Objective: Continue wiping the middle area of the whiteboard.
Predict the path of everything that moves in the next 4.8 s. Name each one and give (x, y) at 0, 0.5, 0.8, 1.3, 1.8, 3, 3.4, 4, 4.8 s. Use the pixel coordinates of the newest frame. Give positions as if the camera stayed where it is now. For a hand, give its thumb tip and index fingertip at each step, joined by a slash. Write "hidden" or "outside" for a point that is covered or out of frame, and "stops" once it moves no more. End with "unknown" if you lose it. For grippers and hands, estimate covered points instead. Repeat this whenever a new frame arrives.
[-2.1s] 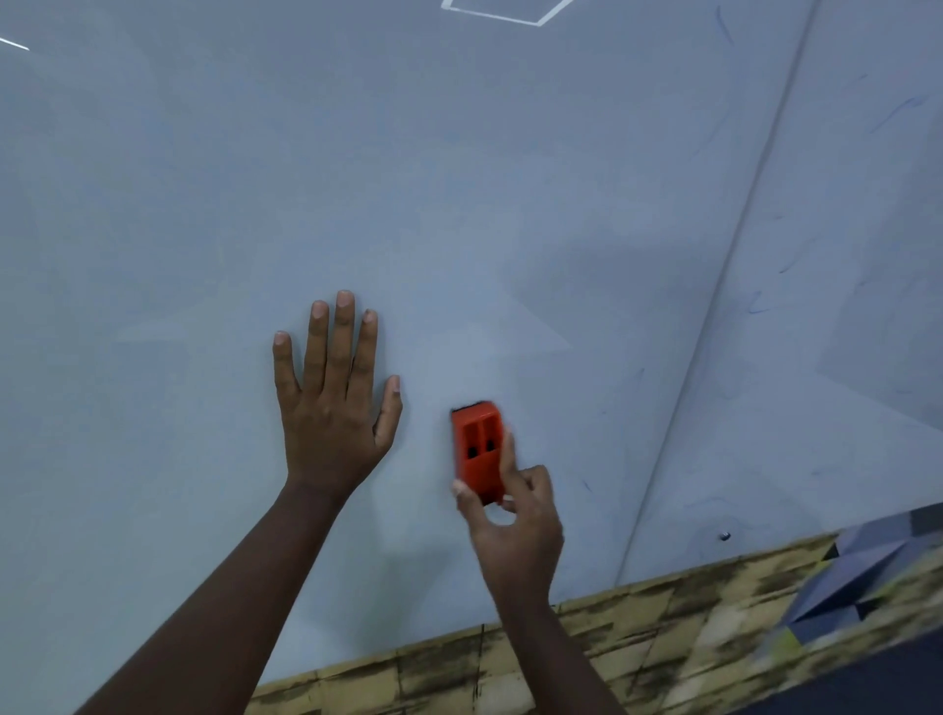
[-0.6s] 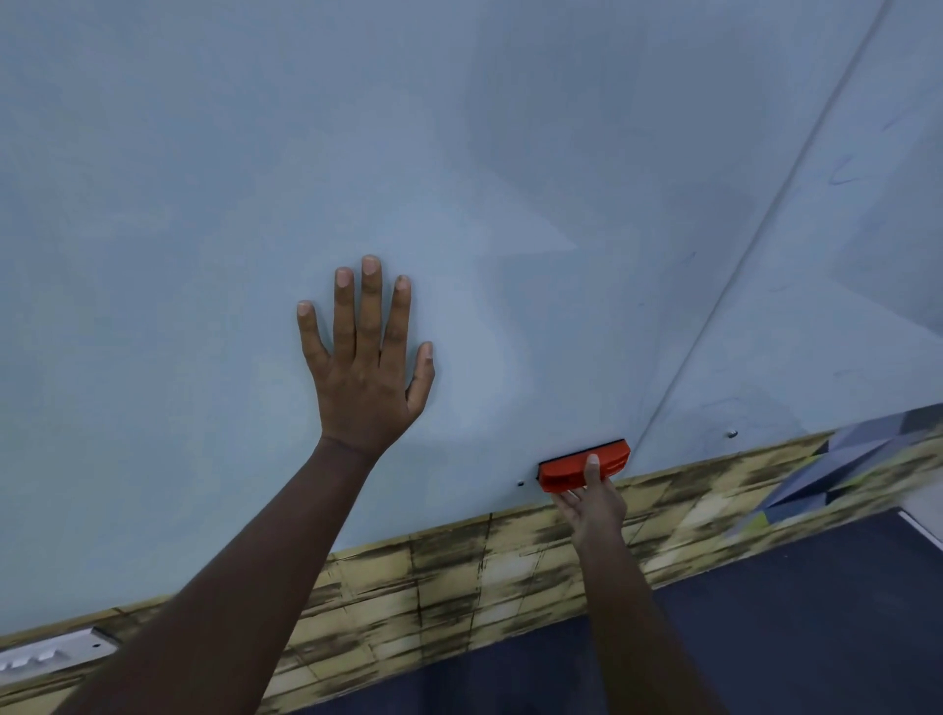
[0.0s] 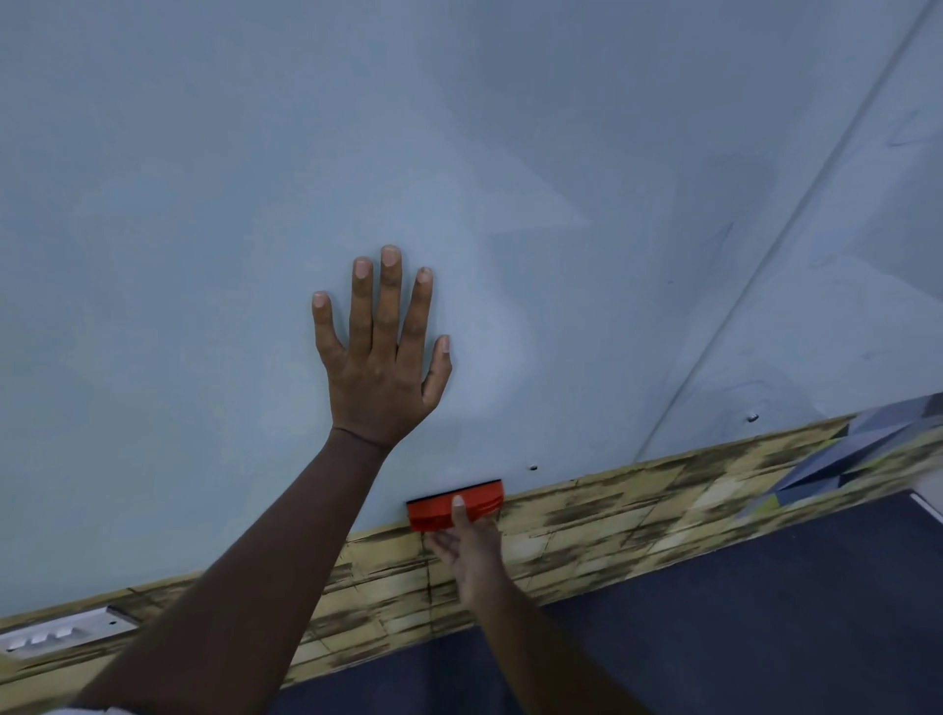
red whiteboard eraser: (455, 506) (567, 470) (569, 403) (637, 423) (584, 373) (662, 308) (817, 212) (767, 175) (684, 161)
left hand: (433, 329)/(408, 268) (429, 331)/(403, 269) (428, 333)/(402, 272) (430, 334)/(401, 274) (505, 339)/(513, 294) (566, 230)/(570, 151) (568, 232)/(572, 154) (566, 238)/(572, 159) (539, 60)/outside
right hand: (455, 503)/(456, 513) (570, 463)/(586, 462) (570, 411)/(612, 396) (644, 419)/(665, 428) (573, 385)/(625, 349) (644, 337)/(688, 258) (798, 227)/(878, 162) (746, 207)/(812, 110) (661, 199)/(706, 89)

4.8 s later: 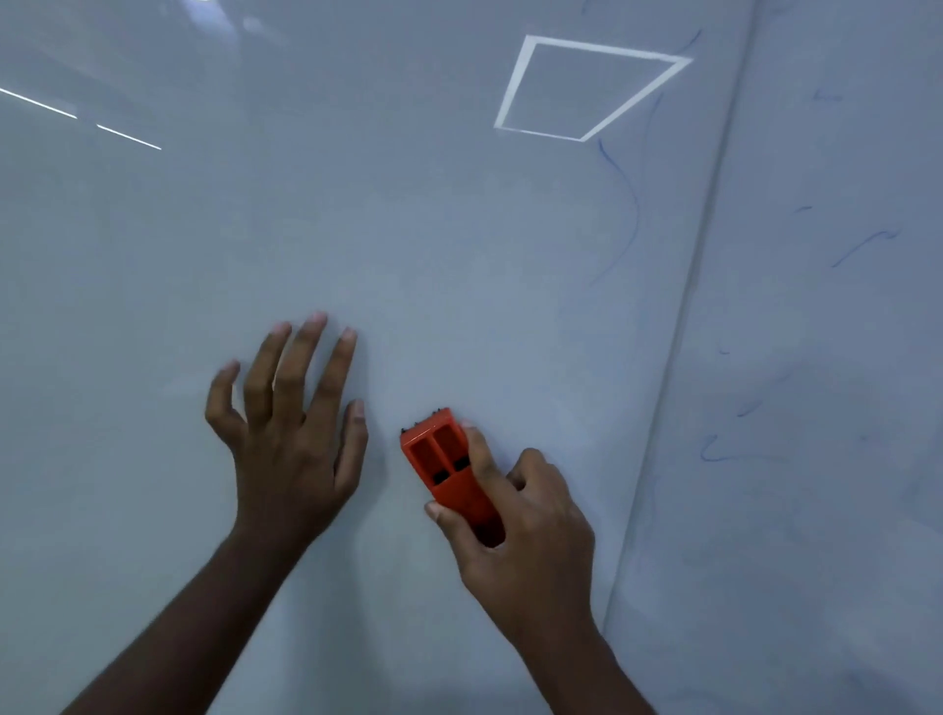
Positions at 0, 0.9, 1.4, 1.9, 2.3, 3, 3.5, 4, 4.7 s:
red whiteboard eraser: (454, 476) (484, 375) (639, 342) (618, 295) (491, 296) (615, 168) (515, 167) (695, 76) outside
left hand: (341, 397)/(327, 332) (349, 370)/(326, 298) (347, 342)/(330, 276) (355, 175)/(310, 64) (357, 180)/(311, 67) (358, 184)/(314, 72) (356, 172)/(314, 60) outside outside
right hand: (431, 506)/(473, 423) (445, 408)/(502, 328) (622, 335)/(694, 281) (581, 289)/(645, 251) (477, 314)/(526, 231) (585, 155)/(650, 94) (498, 182)/(547, 78) (681, 37)/(748, 22) outside

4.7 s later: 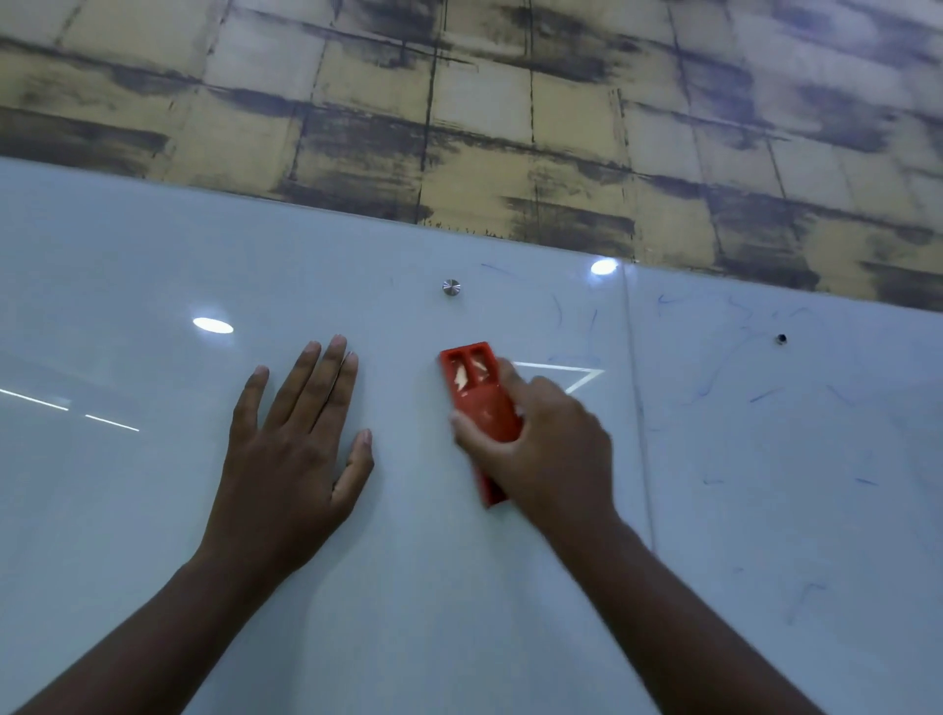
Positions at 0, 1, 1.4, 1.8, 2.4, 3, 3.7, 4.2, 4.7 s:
red whiteboard eraser: (483, 417) (520, 347) (617, 321) (506, 241) (334, 282) (526, 311) (583, 264) (530, 348) (547, 343)
left hand: (355, 431)/(338, 354) (351, 372)/(332, 307) (331, 369)/(310, 302) (330, 369)/(309, 302) (285, 360)/(223, 280) (325, 365)/(296, 299) (384, 372)/(367, 304) (425, 380)/(409, 315) (428, 382)/(408, 317)
right hand: (465, 408)/(508, 350) (506, 335)/(546, 286) (596, 298)/(639, 280) (500, 247)/(506, 197) (330, 301)/(315, 230) (530, 323)/(529, 263) (581, 276)/(593, 223) (531, 362)/(529, 296) (546, 357)/(559, 296)

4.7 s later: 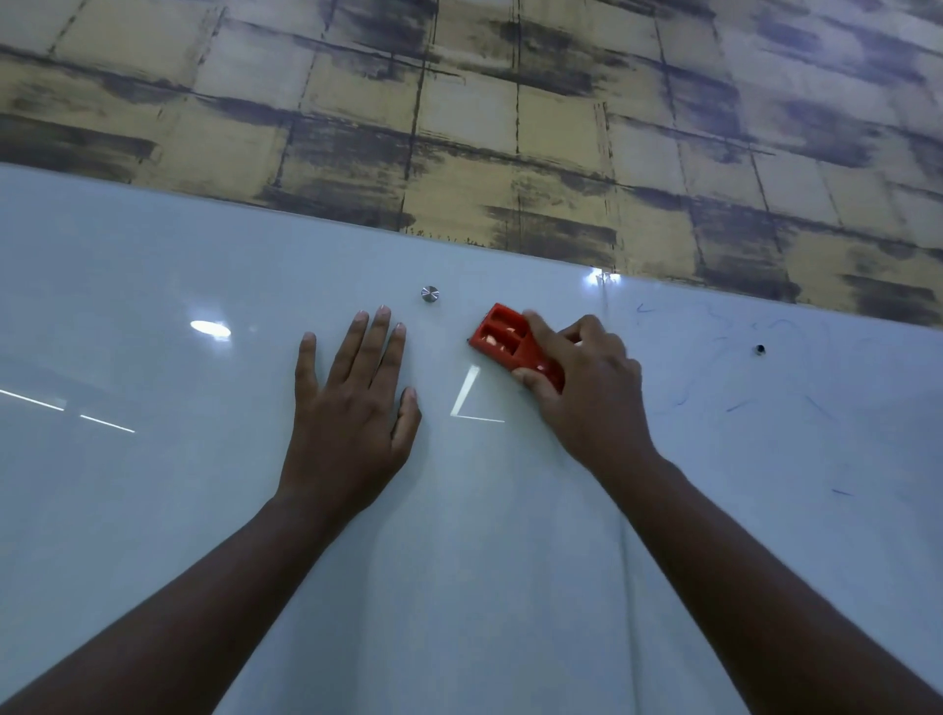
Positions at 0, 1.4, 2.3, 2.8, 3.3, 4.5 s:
red whiteboard eraser: (523, 351) (522, 522) outside outside outside outside
left hand: (402, 388)/(386, 323) (369, 506)/(357, 429) outside outside outside unknown
right hand: (522, 364)/(535, 304) (513, 536)/(557, 483) outside outside unknown

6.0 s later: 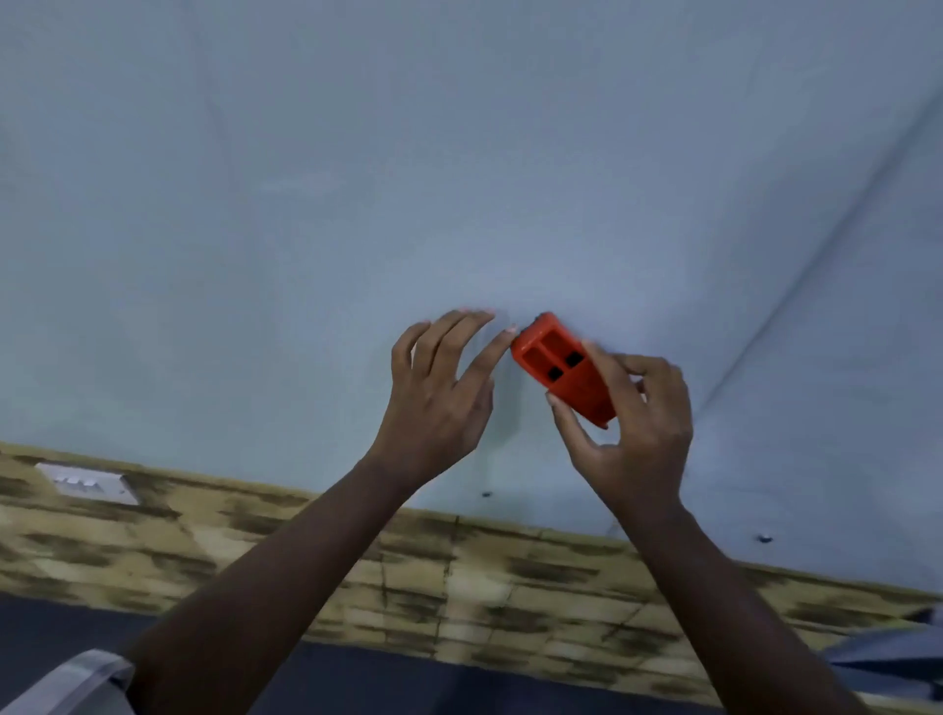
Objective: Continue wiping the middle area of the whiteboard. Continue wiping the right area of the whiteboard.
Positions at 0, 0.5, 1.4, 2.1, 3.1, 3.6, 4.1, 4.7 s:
red whiteboard eraser: (569, 370) outside hidden hidden hidden hidden outside hidden
left hand: (478, 370)/(493, 321) outside unknown
right hand: (566, 388)/(601, 345) outside unknown

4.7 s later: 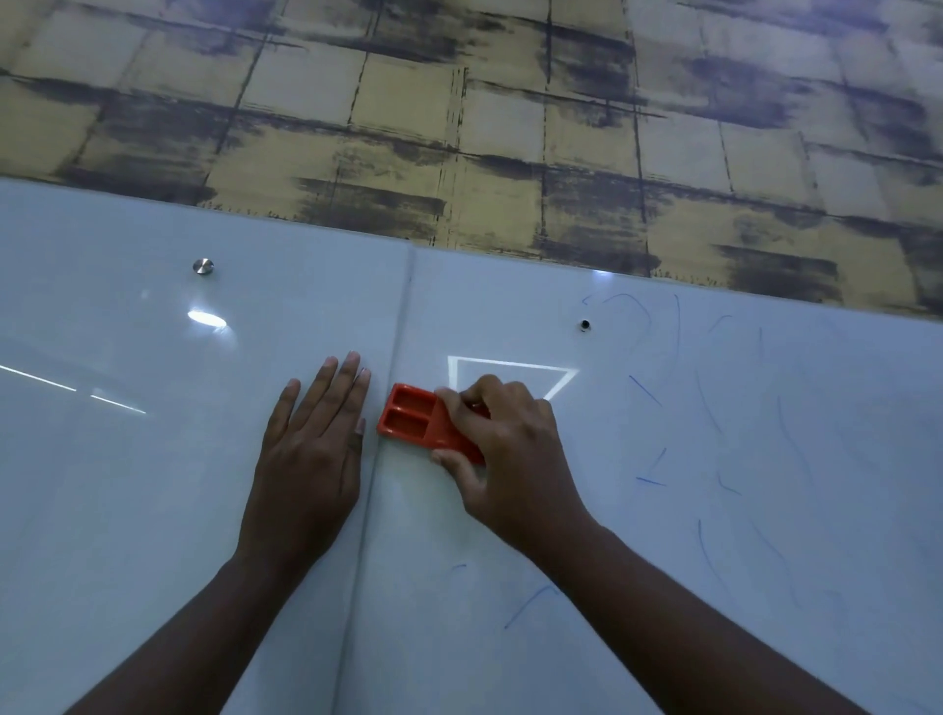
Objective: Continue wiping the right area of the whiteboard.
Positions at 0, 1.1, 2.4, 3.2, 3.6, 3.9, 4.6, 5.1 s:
red whiteboard eraser: (439, 423) (431, 409) (548, 482) (571, 597) outside outside outside outside
left hand: (347, 425)/(354, 371) (342, 445)/(345, 388) (324, 506)/(327, 444) (310, 626)/(308, 555) (309, 649)/(303, 575) (303, 669)/(302, 595) outside/(290, 652) outside/(279, 710)
right hand: (441, 452)/(450, 392) (405, 414)/(455, 384) (522, 497)/(570, 449) (543, 618)/(593, 561) outside/(443, 699) outside outside outside

